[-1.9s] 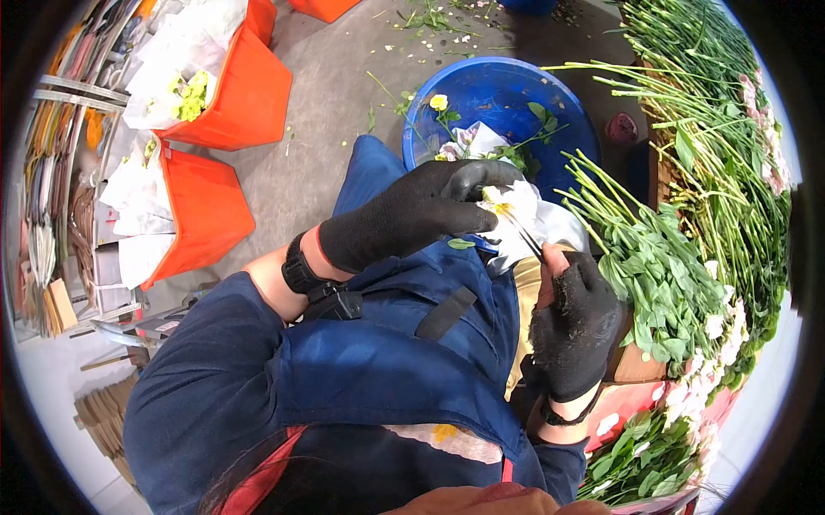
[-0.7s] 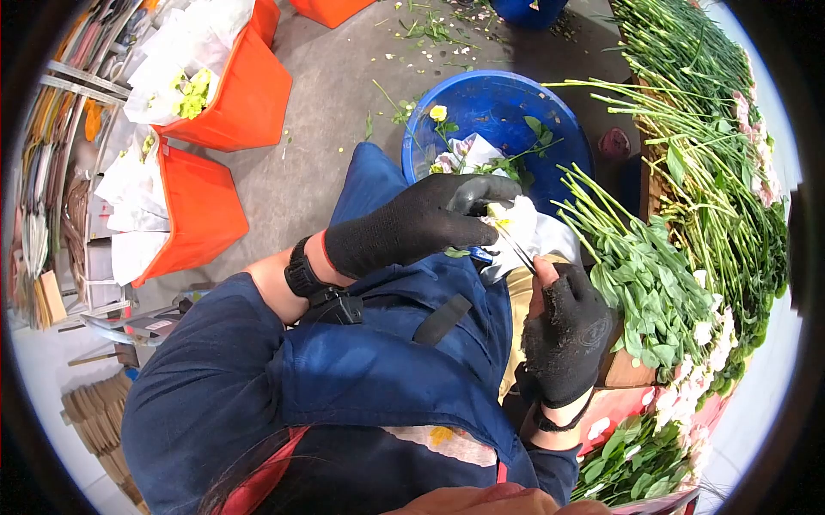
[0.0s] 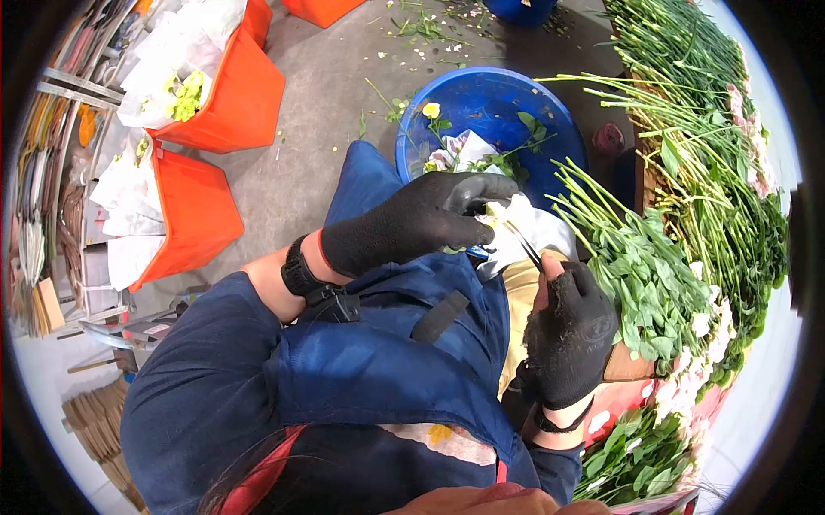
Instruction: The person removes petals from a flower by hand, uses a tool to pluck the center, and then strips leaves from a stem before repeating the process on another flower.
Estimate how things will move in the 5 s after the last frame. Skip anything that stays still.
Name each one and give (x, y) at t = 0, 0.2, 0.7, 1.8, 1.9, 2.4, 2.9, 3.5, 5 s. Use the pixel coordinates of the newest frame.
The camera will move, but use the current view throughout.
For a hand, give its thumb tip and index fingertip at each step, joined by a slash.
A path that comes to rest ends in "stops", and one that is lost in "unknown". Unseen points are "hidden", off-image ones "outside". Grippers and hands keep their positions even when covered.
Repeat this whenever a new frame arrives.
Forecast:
metal tweezers: (526, 246) (529, 250) (544, 250) (525, 240) (527, 241) (533, 243) (536, 244) (525, 242) (536, 247)
right hand: (551, 280)/(547, 263) (552, 279)/(546, 261) (565, 292)/(565, 264) (535, 290)/(543, 253) (535, 291)/(545, 254) (546, 292)/(552, 261) (551, 297)/(556, 264) (532, 296)/(541, 261) (546, 294)/(552, 259)

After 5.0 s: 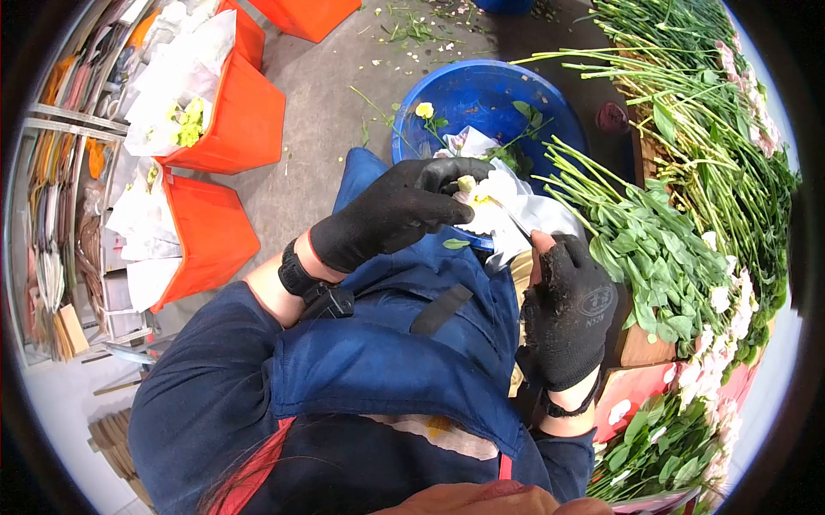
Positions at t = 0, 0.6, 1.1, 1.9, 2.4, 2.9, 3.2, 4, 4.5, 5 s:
metal tweezers: (518, 228) (513, 230) (519, 233) (491, 209) (478, 199) (469, 160) hidden hidden hidden hidden
white flower with leafy stem: (485, 202) (482, 205) (479, 202) (470, 165) (483, 152) (375, 145) (439, 179) (790, 203) hidden hidden
left hand: (469, 219)/(489, 175) (471, 225)/(489, 182) (471, 220)/(489, 179) (455, 186)/(476, 139) (419, 182)/(463, 114) (283, 137)/(286, 110) (304, 152)/(306, 130) (350, 177)/(362, 170) outside (659, 371)/(663, 347)
right hand: (535, 276)/(535, 238) (531, 279)/(532, 244) (545, 280)/(540, 245) (525, 250)/(530, 247) (473, 197)/(476, 195) (496, 192)/(496, 179) (507, 184)/(508, 187) (757, 320)/(750, 323) unknown

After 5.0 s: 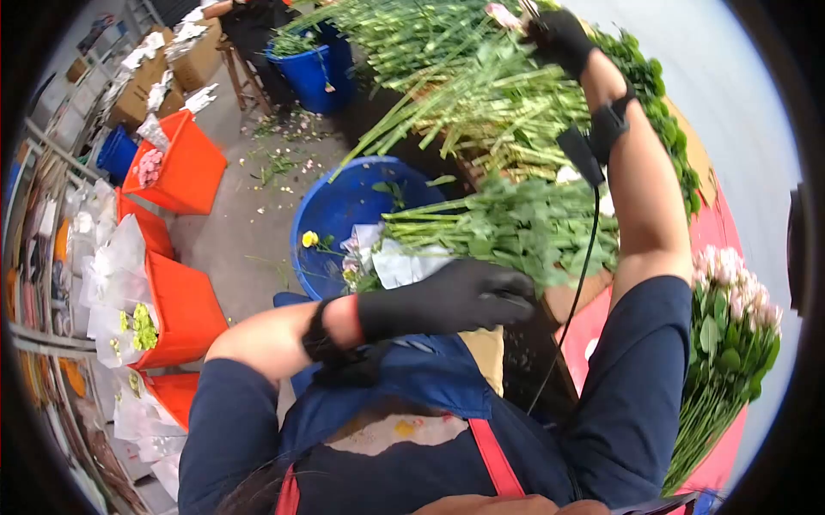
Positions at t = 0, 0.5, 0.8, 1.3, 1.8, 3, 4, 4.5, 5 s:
metal tweezers: (531, 12) (645, 63) (749, 161) (677, 316) (645, 284) (475, 233) (347, 268) (356, 301) (353, 333)
pale pink flower with leafy stem: hidden hidden hidden hidden hidden (452, 212) (229, 260) (318, 302) (326, 319)
left hand: (523, 320)/(531, 299) (629, 361)/(624, 367) (608, 309)/(605, 319) (537, 335)/(544, 323) (530, 212)/(523, 202) (426, 271)/(429, 239) (238, 279)/(240, 264) (340, 333)/(320, 301) (329, 343)/(316, 318)
right hand: (529, 55)/(528, 39) (595, 53)/(600, 69) (730, 184)/(707, 158) (662, 303)/(649, 288) (621, 278)/(609, 268) (441, 238)/(443, 240) (325, 283)/(327, 274) (329, 317)/(328, 307) (335, 345)/(330, 325)

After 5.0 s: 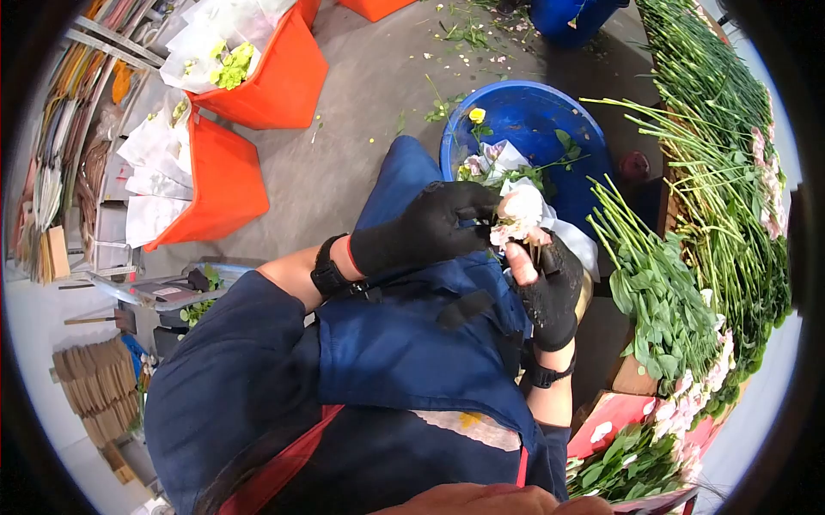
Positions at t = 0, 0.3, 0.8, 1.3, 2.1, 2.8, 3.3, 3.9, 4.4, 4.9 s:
metal tweezers: (536, 257) (560, 263) (564, 228) (548, 231) (543, 223) (542, 233) (544, 233) (544, 236) (549, 239) (578, 295)
pale pink flower with leafy stem: (518, 216) (504, 228) (512, 244) (515, 234) (506, 227) (508, 231) (509, 237) (510, 241) (514, 245) (523, 252)
left hand: (493, 240)/(506, 205) (491, 235)/(508, 205) (494, 248)/(510, 224) (493, 255)/(517, 210) (498, 239)/(508, 232) (499, 233)/(504, 229) (501, 246)/(511, 225) (502, 249)/(523, 223) (507, 251)/(523, 223) (515, 256)/(536, 233)
right hand: (507, 251)/(516, 225) (553, 274)/(554, 244) (524, 258)/(537, 245) (513, 247)/(524, 232) (513, 240)/(524, 230) (513, 251)/(523, 235) (515, 254)/(524, 239) (520, 253)/(527, 239) (526, 263)/(531, 247) (571, 316)/(578, 288)

